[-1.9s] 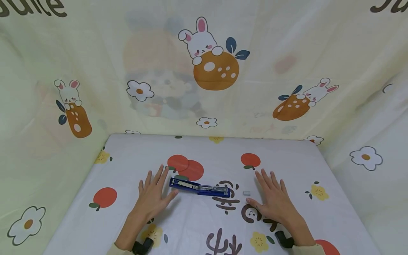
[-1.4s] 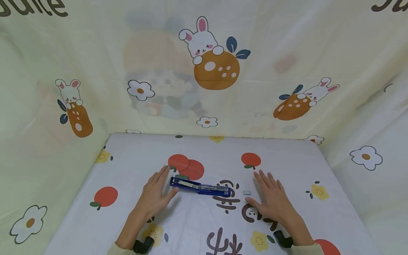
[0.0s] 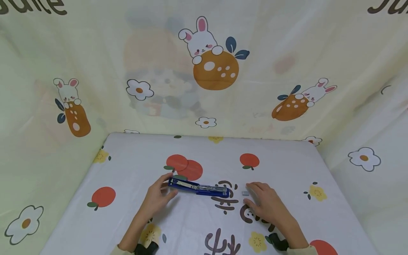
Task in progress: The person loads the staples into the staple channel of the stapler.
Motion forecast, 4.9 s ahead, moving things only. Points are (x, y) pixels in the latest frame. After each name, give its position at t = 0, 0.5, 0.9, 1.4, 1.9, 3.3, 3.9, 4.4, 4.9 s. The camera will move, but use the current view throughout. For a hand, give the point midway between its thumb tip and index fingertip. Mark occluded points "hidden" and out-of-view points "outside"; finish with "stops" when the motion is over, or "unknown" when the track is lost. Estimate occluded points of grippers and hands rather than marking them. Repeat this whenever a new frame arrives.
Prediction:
small silver strip of staples: (245, 193) (245, 193) (245, 193) (245, 193) (245, 192) (241, 191) (238, 190) (236, 189) (233, 189)
right hand: (251, 190) (249, 192) (250, 192) (250, 192) (251, 191) (245, 190) (242, 189) (241, 189) (238, 189)

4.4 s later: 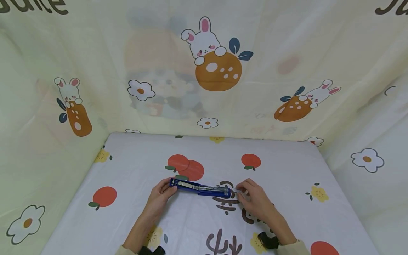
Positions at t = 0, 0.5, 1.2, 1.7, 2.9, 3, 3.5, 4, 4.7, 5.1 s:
small silver strip of staples: (237, 191) (234, 190) (230, 189) (227, 189) stops
right hand: (242, 190) (239, 190) (235, 189) stops

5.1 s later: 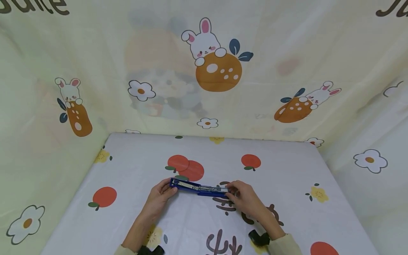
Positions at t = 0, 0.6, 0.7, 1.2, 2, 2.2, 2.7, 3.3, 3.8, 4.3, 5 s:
blue stapler: (201, 189) (202, 189) (201, 189) (202, 189) (204, 189) (204, 189) (205, 189) (207, 189) (208, 189) (210, 189) (212, 188)
left hand: (184, 181) (185, 180) (185, 180) (190, 179) (198, 179) (199, 179) (203, 179) (206, 179) (208, 179) (211, 181) (215, 182)

